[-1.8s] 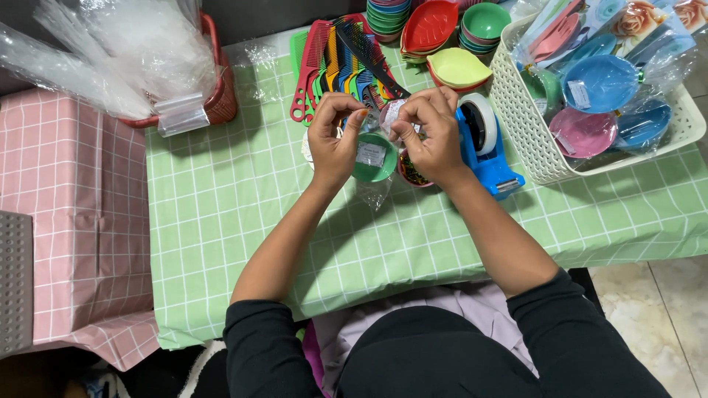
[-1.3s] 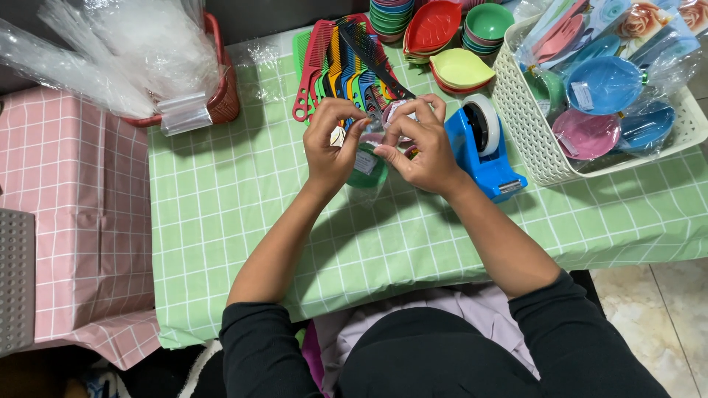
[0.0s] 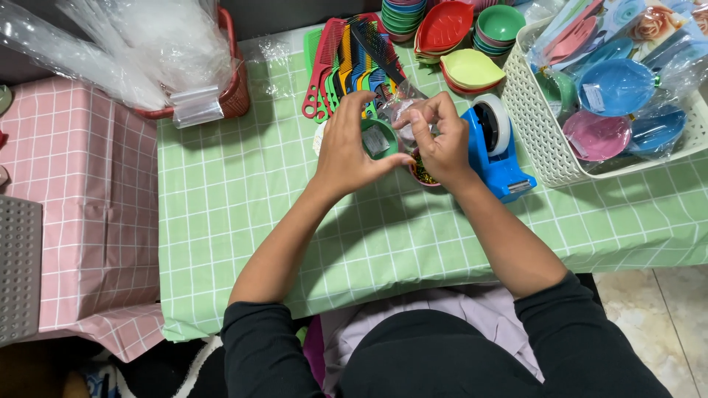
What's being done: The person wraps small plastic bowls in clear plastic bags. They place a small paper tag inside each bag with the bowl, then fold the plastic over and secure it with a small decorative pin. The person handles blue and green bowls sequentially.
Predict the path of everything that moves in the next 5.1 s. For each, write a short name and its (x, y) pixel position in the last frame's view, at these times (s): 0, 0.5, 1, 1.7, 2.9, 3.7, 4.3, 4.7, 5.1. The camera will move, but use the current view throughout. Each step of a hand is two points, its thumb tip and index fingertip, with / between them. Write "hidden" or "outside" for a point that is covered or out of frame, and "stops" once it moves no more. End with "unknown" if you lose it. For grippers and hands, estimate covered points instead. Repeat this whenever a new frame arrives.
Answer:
small green plastic bowl with paper tag: (375, 140) (376, 132) (383, 132) (377, 130) (376, 125) (388, 130) (384, 144) (383, 149) (377, 151)
clear plastic bag: (393, 122) (393, 116) (400, 113) (395, 109) (390, 98) (382, 98) (376, 115) (376, 122) (372, 128)
left hand: (413, 156)/(374, 96) (402, 147)/(376, 98) (405, 152)/(383, 92) (396, 145)/(379, 88) (404, 140)/(366, 86) (372, 110)/(380, 96) (326, 118)/(335, 84) (317, 109)/(326, 116) (346, 103)/(341, 116)
right hand: (412, 110)/(422, 126) (402, 116)/(400, 119) (412, 105)/(401, 111) (430, 88)/(438, 95) (398, 119)/(423, 72) (404, 114)/(411, 76) (394, 124)/(391, 94) (387, 133)/(385, 100) (378, 144)/(378, 107)

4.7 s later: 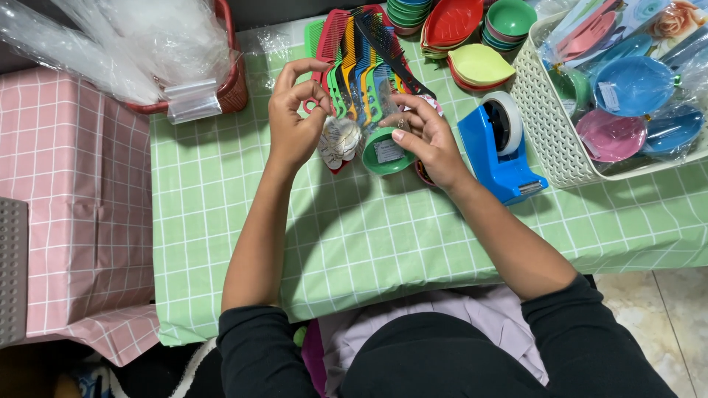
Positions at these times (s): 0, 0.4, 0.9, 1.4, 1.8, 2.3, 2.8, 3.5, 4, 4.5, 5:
small green plastic bowl with paper tag: (388, 150) (383, 153) (377, 155) (389, 132) (387, 133) (388, 135) (386, 136) (403, 118) (400, 118) (385, 133) (356, 122)
clear plastic bag: (382, 122) (377, 129) (375, 128) (391, 99) (389, 101) (387, 106) (385, 107) (408, 86) (403, 87) (378, 106) (348, 97)
left hand: (320, 108)/(330, 115) (352, 102)/(346, 116) (353, 94)/(352, 84) (384, 106)/(389, 90) (387, 110)/(388, 97) (389, 115)/(377, 92) (388, 112)/(384, 103) (371, 127)/(371, 115) (363, 137)/(370, 150) (357, 140)/(346, 105) (323, 132)/(311, 102)
right hand: (394, 134)/(391, 99) (384, 145)/(384, 106) (382, 146)/(382, 109) (408, 115)/(403, 89) (402, 118)/(398, 94) (402, 118)/(393, 102) (413, 108)/(400, 100) (424, 97)/(417, 83) (419, 98)/(411, 86) (397, 113)/(394, 92) (394, 133)/(393, 101)

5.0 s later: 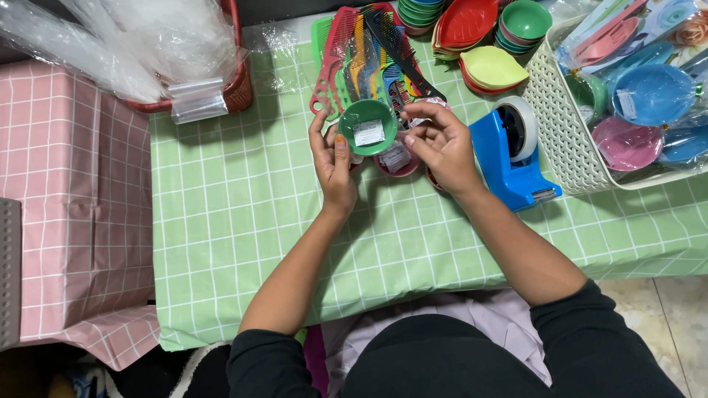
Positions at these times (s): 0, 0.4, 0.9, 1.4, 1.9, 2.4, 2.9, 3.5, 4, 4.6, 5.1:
small green plastic bowl with paper tag: (368, 127) (399, 149) (385, 164) (383, 168) (385, 174) (387, 180) (383, 182) (380, 188) (379, 190) (385, 182) (393, 179)
clear plastic bag: (361, 102) (395, 119) (386, 144) (383, 151) (384, 158) (387, 165) (385, 166) (378, 170) (377, 172) (384, 165) (390, 161)
left hand: (334, 137)/(322, 106) (368, 150)/(359, 115) (392, 152)/(376, 123) (383, 144)/(380, 136) (385, 147)/(383, 143) (392, 155)/(391, 153) (388, 157)/(390, 153) (360, 141)/(368, 131) (371, 141)/(357, 121) (385, 146)/(384, 138) (388, 149)/(386, 142)
right hand: (406, 139)/(407, 107) (425, 122)/(412, 96) (389, 147)/(387, 125) (399, 139)/(385, 132) (398, 138)/(384, 141) (404, 142)/(387, 148) (397, 152)/(384, 163) (380, 160)/(394, 173) (374, 162)/(391, 176) (388, 149)/(399, 167) (399, 145)/(404, 162)

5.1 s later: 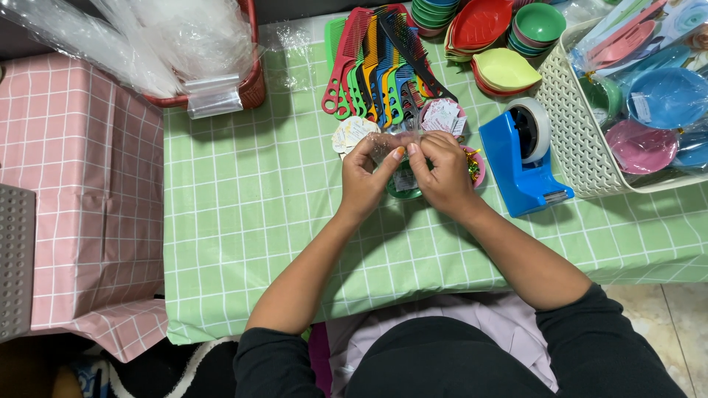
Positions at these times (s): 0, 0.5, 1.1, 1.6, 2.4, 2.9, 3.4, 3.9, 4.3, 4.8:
small green plastic bowl with paper tag: (405, 179) (411, 188) (410, 187) (415, 188) (410, 191) (412, 181) (420, 183) stops
clear plastic bag: (403, 161) (405, 171) (405, 171) (407, 172) (404, 176) (408, 170) (411, 172) stops
left hand: (401, 149)/(399, 142) (400, 150)/(398, 144) (395, 149)/(392, 144) (396, 149)/(399, 146) (382, 138)/(383, 128) (400, 147)/(398, 143) (406, 153)/(404, 147) stops
right hand: (412, 146)/(415, 163) (406, 152)/(411, 167) (408, 150)/(409, 163) (410, 150)/(410, 162) (402, 155)/(400, 165) (410, 145)/(401, 149) (413, 143)/(407, 152) (414, 144)/(412, 161) (409, 159)/(399, 154) (415, 154)/(407, 160)

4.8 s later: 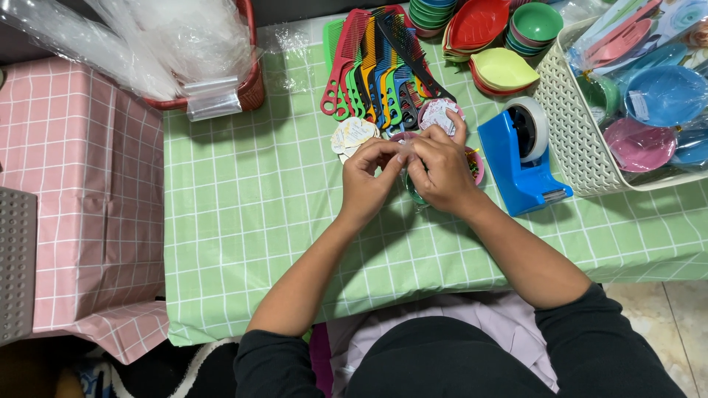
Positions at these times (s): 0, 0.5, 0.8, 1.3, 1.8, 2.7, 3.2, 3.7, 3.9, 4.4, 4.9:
small green plastic bowl with paper tag: (420, 186) (423, 189) (423, 190) (420, 192) (417, 193) (413, 205) (417, 219) (377, 184) (378, 184) (383, 188) (385, 190)
clear plastic bag: (408, 176) (408, 175) (408, 178) (403, 159) (412, 192) (411, 196) (415, 212) (375, 175) (377, 176) (383, 179) (384, 181)
left hand: (405, 155)/(406, 146) (402, 152)/(400, 149) (401, 153)/(398, 150) (400, 152)/(396, 144) (401, 149)/(391, 140) (412, 174)/(420, 182) (418, 199)/(423, 196) (369, 149)/(376, 157) (374, 150)/(379, 157) (383, 154)/(386, 160) (389, 157)/(393, 162)
right hand: (413, 155)/(405, 160) (408, 155)/(412, 167) (404, 161)/(405, 162) (399, 169)/(401, 171) (401, 164)/(403, 171) (405, 167)/(378, 156) (411, 166)/(404, 176) (455, 139)/(452, 136) (468, 160)/(465, 160) (468, 180)/(468, 178) (469, 175)/(472, 175)

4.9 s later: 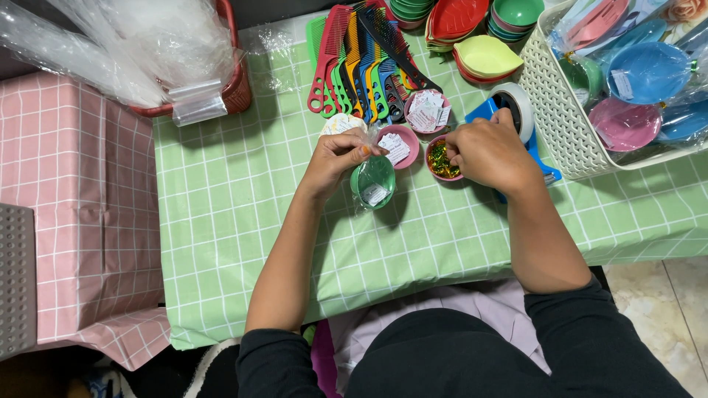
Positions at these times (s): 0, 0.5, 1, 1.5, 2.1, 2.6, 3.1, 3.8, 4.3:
small green plastic bowl with paper tag: (373, 182) (378, 184) (387, 184) (391, 178) (398, 177) (391, 181) (393, 179) (387, 188) (384, 174)
clear plastic bag: (372, 174) (375, 175) (385, 176) (388, 169) (395, 169) (388, 172) (388, 171) (388, 178) (386, 168)
gold twist tie: hidden hidden (448, 138) (441, 153) (416, 151) (395, 149) (384, 151) (388, 164) (389, 152)
left hand: (374, 150)/(379, 154) (379, 153)/(384, 159) (387, 155)/(393, 158) (391, 138)/(392, 147) (391, 140)/(390, 152) (386, 144)/(395, 148) (380, 139)/(384, 143) (391, 157)/(385, 136) (385, 142)/(379, 130)
right hand: (458, 164)/(461, 164) (464, 156)/(467, 157) (455, 131)/(446, 132) (405, 142)/(399, 147) (401, 142)/(400, 147) (413, 126)/(402, 136) (399, 136)/(387, 151) (385, 159)/(385, 135) (389, 146)/(390, 148)

